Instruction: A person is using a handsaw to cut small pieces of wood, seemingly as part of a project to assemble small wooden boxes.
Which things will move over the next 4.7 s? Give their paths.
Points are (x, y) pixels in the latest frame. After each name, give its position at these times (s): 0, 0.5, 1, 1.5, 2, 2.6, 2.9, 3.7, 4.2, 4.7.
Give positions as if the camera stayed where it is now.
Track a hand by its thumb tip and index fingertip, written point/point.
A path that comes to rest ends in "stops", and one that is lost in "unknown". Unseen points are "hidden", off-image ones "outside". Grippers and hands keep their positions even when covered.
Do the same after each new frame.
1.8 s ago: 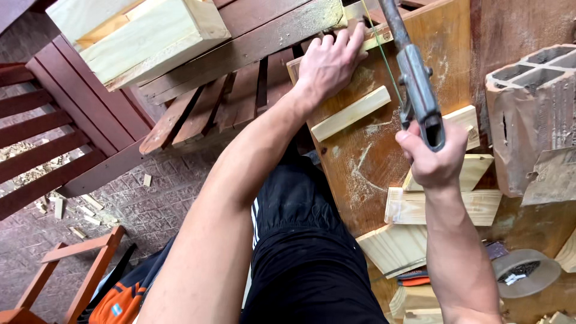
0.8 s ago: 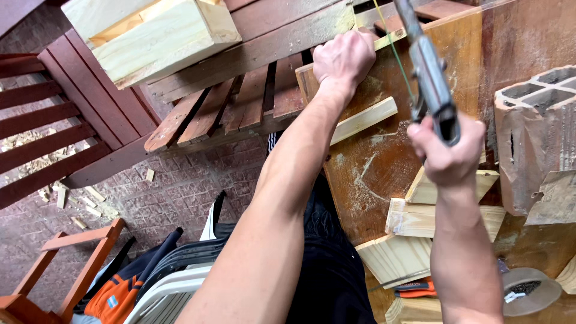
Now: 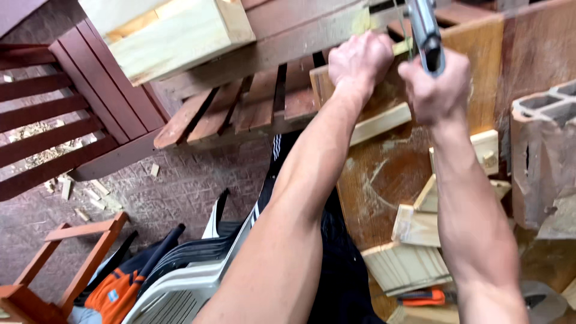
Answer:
metal hacksaw with yellow-green blade: (422, 16) (426, 8) outside outside outside outside outside (443, 11) (455, 2) outside
thin wooden strip with a knot: (398, 48) (398, 44) (405, 37) (394, 32) (400, 36) (399, 45) (399, 41) (402, 46) (413, 48) (404, 47)
left hand: (379, 36)/(382, 53) (377, 39)/(377, 59) (378, 25)/(376, 62) (377, 8)/(372, 42) (372, 25)/(372, 57) (379, 22)/(371, 48) (378, 19)/(369, 47) (399, 54)/(387, 40) (407, 63)/(399, 44) (401, 60)/(394, 41)
right hand: (409, 65)/(416, 80) (410, 51)/(412, 63) (443, 72)/(455, 91) (434, 71)/(445, 90) (422, 67)/(431, 82) (418, 71)/(430, 87) (418, 75)/(424, 91) (426, 91)/(431, 103) (440, 76)/(445, 93) (429, 62)/(432, 85)

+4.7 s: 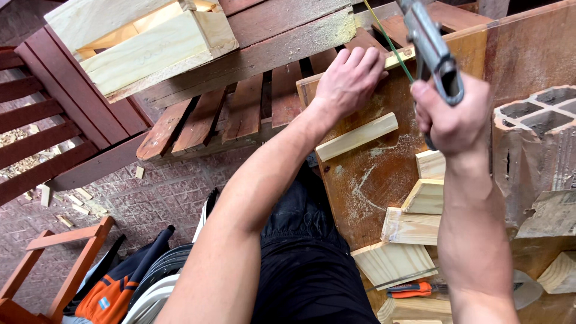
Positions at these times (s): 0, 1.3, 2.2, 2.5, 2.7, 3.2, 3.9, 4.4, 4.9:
metal hacksaw with yellow-green blade: (418, 20) (534, 175) (486, 295) (469, 312) outside outside outside outside outside
thin wooden strip with a knot: (392, 60) (484, 152) (474, 236) (470, 253) (480, 268) (441, 289) outside (404, 320) outside
left hand: (389, 73)/(382, 55) (465, 158)/(454, 148) (468, 231)/(474, 228) (459, 246)/(469, 244) (475, 260)/(477, 259) (437, 284)/(440, 283) outside (403, 315)/(407, 315) outside
right hand: (417, 84)/(420, 106) (468, 261)/(468, 264) (406, 315)/(404, 316) outside outside outside outside outside outside

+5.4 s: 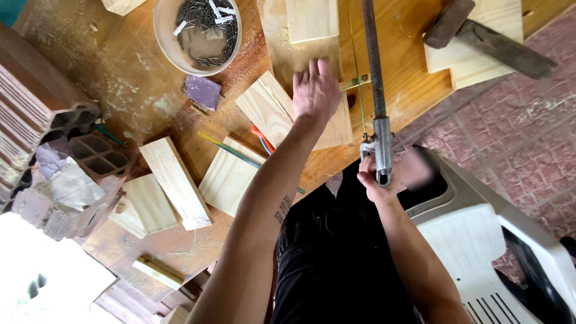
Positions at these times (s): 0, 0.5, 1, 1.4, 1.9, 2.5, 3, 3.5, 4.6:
metal hacksaw with yellow-green blade: (378, 92) (384, 105) (377, 100) (372, 104) (381, 117) (384, 90) (379, 107) (382, 107) (392, 110)
thin wooden strip with a knot: (347, 84) (353, 95) (352, 92) (353, 94) (356, 94) (358, 97) (356, 91) (361, 92) (359, 97)
left hand: (335, 75)/(323, 67) (330, 73)/(326, 64) (338, 66)/(327, 63) (341, 81)/(334, 59) (341, 76)/(335, 59) (347, 78)/(335, 93) (340, 79)/(334, 93) stops
right hand: (362, 171)/(371, 174) (361, 191)/(370, 193) (358, 181)/(373, 188) (353, 178)/(363, 186) (361, 189)/(367, 187) (360, 160)/(377, 136) (357, 175)/(364, 175) (355, 177)/(369, 156) (362, 177)/(373, 183)

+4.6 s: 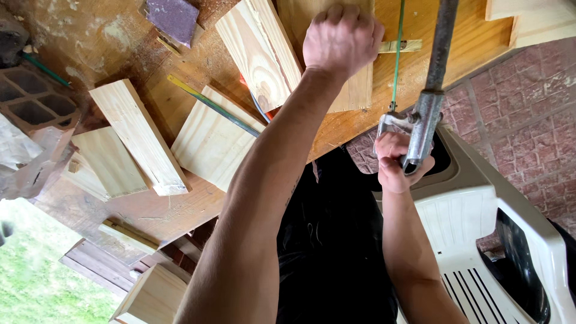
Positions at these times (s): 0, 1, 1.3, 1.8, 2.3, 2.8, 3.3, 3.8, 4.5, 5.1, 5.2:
metal hacksaw with yellow-green blade: (436, 70) (418, 79) (418, 105) (423, 74) (427, 62) (429, 71) (420, 91) (421, 94) (417, 98) (418, 88) (416, 88)
thin wooden strip with a knot: (390, 47) (392, 36) (389, 45) (391, 46) (387, 50) (393, 43) (386, 58) stops
left hand: (368, 19)/(356, 33) (366, 18)/(356, 38) (364, 13)/(356, 38) (359, 15)/(357, 38) (369, 19)/(361, 35) (387, 32)/(360, 38) (370, 30)/(359, 41) (371, 29)/outside (372, 33)/outside (369, 34)/outside (369, 33)/outside
right hand: (381, 156)/(392, 164) (371, 162)/(380, 163) (407, 172)/(387, 180) (374, 160)/(385, 154) (376, 160)/(388, 164) (383, 167)/(395, 172) (379, 178)/(387, 177) (376, 179)/(385, 181) (373, 178)/(380, 180) (370, 168)/(380, 172) (370, 168)/(379, 168)

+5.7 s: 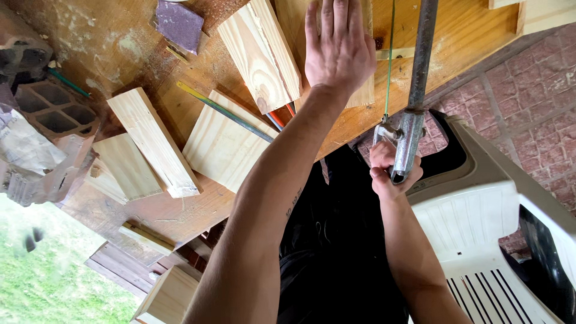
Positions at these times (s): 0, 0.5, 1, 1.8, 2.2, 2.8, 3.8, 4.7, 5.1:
metal hacksaw with yellow-green blade: (418, 86) (419, 81) (417, 79) (419, 64) (426, 58) (422, 62) (418, 86) (413, 129) (410, 123)
right hand: (370, 166)/(382, 167) (370, 165)/(381, 167) (374, 163)/(383, 165) (373, 152)/(386, 153) (374, 145)/(386, 149) (374, 147)/(387, 151) (371, 165)/(382, 168) (368, 215)/(378, 212) (372, 208)/(384, 210)

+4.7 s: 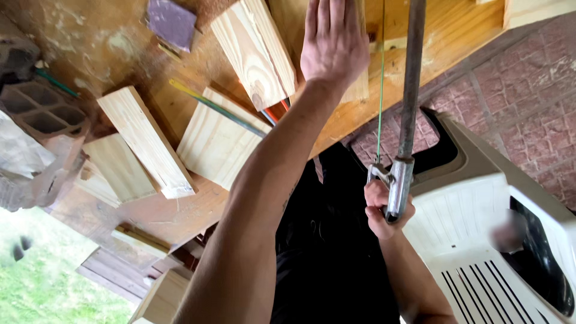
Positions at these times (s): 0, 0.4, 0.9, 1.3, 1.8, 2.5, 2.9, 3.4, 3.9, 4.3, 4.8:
metal hacksaw with yellow-green blade: (409, 121) (406, 116) (437, 53) (424, 26) (421, 26) (419, 24) (421, 23) (421, 30) (420, 83) (414, 70) (410, 66)
thin wooden strip with a knot: (380, 45) (377, 42) (380, 43) (381, 45) (381, 42) (380, 43) (381, 41) (380, 48) (382, 46) (378, 39) (378, 33)
right hand: (367, 209)/(376, 205) (371, 202)/(382, 204) (390, 139)/(403, 127) (377, 109)/(388, 114) (376, 110)/(391, 116) (376, 108)/(390, 113) (374, 108)/(387, 111) (374, 111)/(388, 119) (374, 165)/(386, 168) (374, 156)/(388, 160) (374, 152)/(385, 146)

